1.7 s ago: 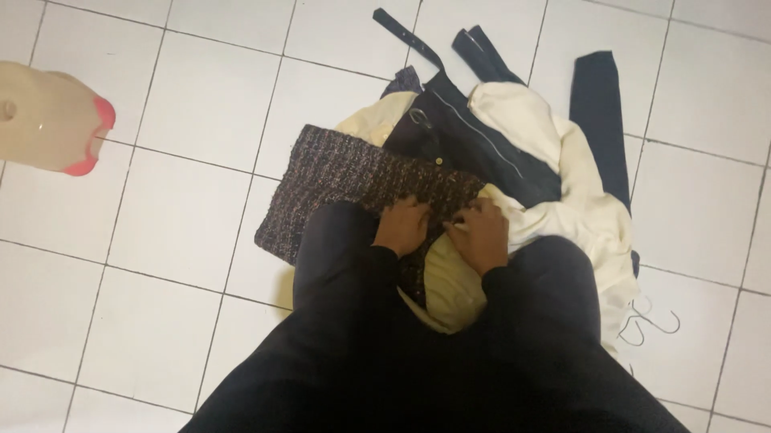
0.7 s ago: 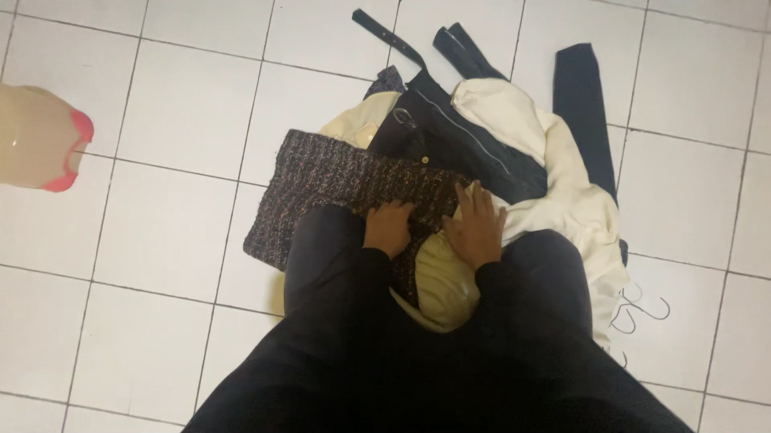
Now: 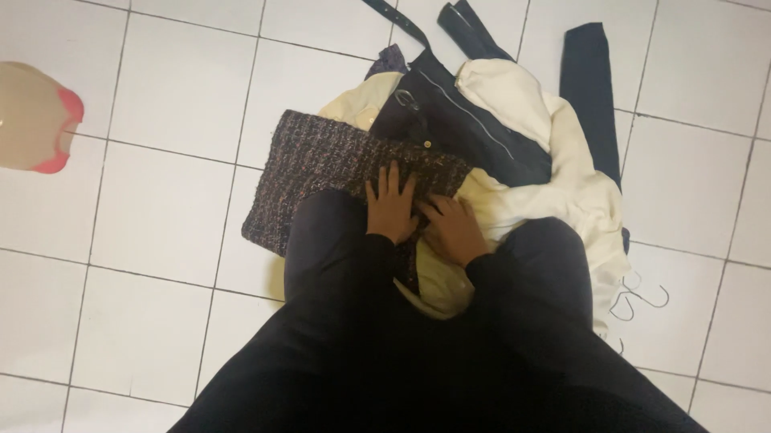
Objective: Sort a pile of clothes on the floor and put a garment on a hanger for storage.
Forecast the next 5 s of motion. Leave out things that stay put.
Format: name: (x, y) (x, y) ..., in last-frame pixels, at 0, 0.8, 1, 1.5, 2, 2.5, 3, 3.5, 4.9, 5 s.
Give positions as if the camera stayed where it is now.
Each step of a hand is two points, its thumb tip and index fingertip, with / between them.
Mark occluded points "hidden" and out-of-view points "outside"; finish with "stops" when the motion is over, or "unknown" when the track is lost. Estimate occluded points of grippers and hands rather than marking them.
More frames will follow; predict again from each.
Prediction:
left hand: (417, 217)/(409, 174) (405, 209)/(415, 201) (406, 207)/(410, 199) (409, 215)/(400, 189) (404, 195)/(403, 187) (411, 182)/(407, 178) (405, 205)/(410, 180) (407, 195)/(406, 188) (410, 195)/(408, 174) (415, 200)/(415, 180)
right hand: (425, 232)/(423, 205) (434, 223)/(423, 200) (434, 222)/(429, 208) (439, 218)/(446, 185) (435, 220)/(436, 204) (435, 213)/(443, 184) (422, 237)/(420, 206) (427, 228)/(431, 191) (431, 213)/(440, 187) (436, 205)/(446, 177)

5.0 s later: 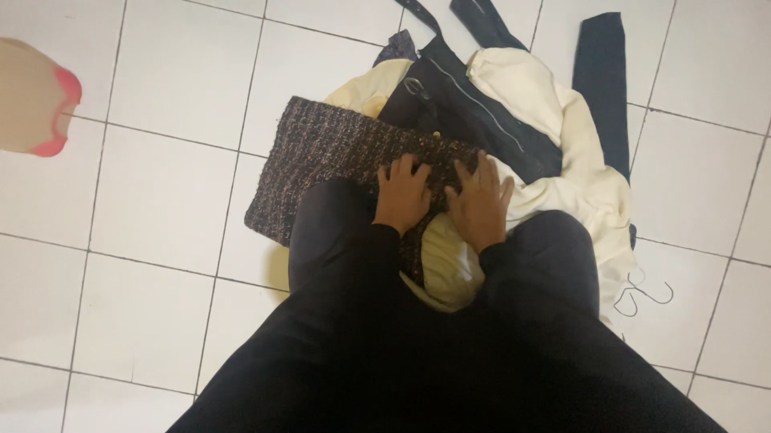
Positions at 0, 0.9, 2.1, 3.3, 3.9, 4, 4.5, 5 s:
cream and brown tweed dress on a hanger: (443, 195) (461, 214) (443, 194) (442, 199) (442, 197) (443, 208) (442, 207) (422, 189)
left hand: (423, 189)/(425, 169) (438, 201)/(442, 173) (413, 187)/(407, 166) (405, 188)/(402, 175) (414, 187)/(407, 153) (414, 190)/(411, 157) (332, 144)/(292, 122) (342, 148)/(330, 121)
right hand: (445, 195)/(456, 167) (495, 197)/(535, 163) (428, 219)/(432, 188) (437, 208)/(447, 175) (429, 208)/(438, 181) (447, 201)/(460, 172) (445, 179)/(462, 159) (388, 133)/(396, 125)

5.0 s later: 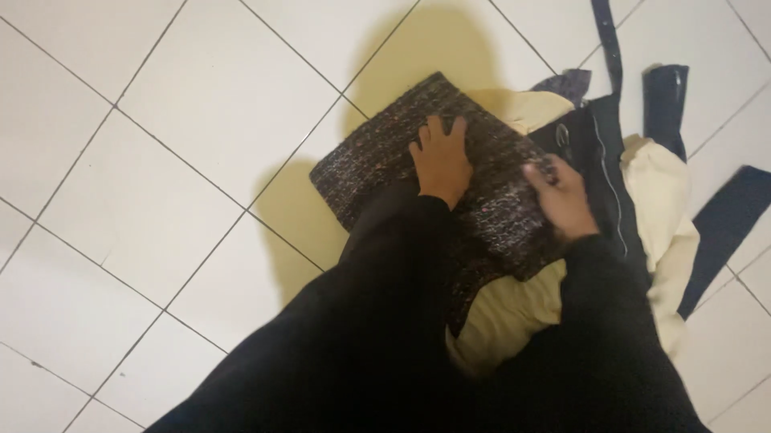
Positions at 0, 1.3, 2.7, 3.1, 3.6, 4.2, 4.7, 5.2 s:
cream and brown tweed dress on a hanger: (518, 247) (521, 284) (546, 289) (554, 291) (558, 303) (592, 277) (613, 322) (607, 306)
left hand: (458, 154)/(464, 120) (504, 216)/(534, 201) (521, 257)/(549, 233) (520, 327)/(562, 283) (555, 293)/(554, 283) (716, 293)/(684, 304) (769, 296)/outside (668, 115)/(669, 113)
right hand: (519, 171)/(527, 164) (543, 246)/(551, 230) (610, 288)/(623, 281) (555, 311)/(578, 287) (654, 318)/(706, 335) (709, 324)/(709, 328) (698, 334)/(727, 336) (668, 325)/(715, 327)

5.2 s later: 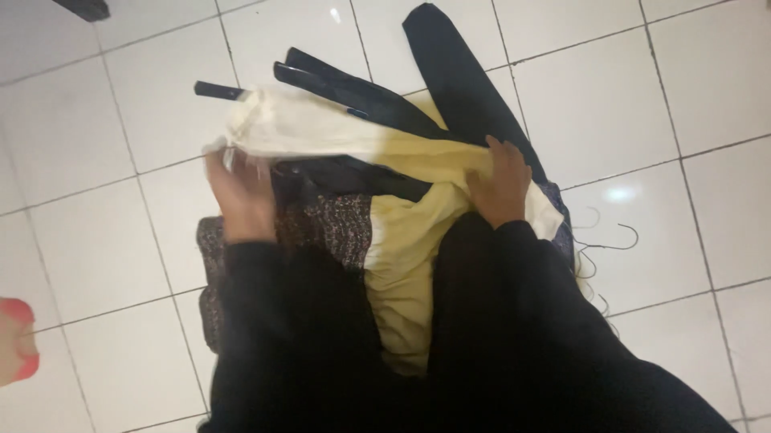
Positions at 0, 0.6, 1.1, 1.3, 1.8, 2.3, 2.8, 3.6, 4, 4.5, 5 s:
cream and brown tweed dress on a hanger: (392, 229) (387, 237) (397, 241) (399, 244) (409, 266) (412, 278) hidden hidden hidden hidden hidden
left hand: (218, 144)/(236, 131) (406, 272)/(381, 218) (422, 303)/(399, 252) (428, 307)/(401, 253) (452, 299)/(408, 254) (445, 313)/(408, 269) unknown
right hand: (469, 175)/(492, 140) (445, 211)/(448, 179) (561, 269)/(564, 258) (568, 283)/(572, 264) (568, 283)/(594, 268) (633, 321)/(613, 316) unknown

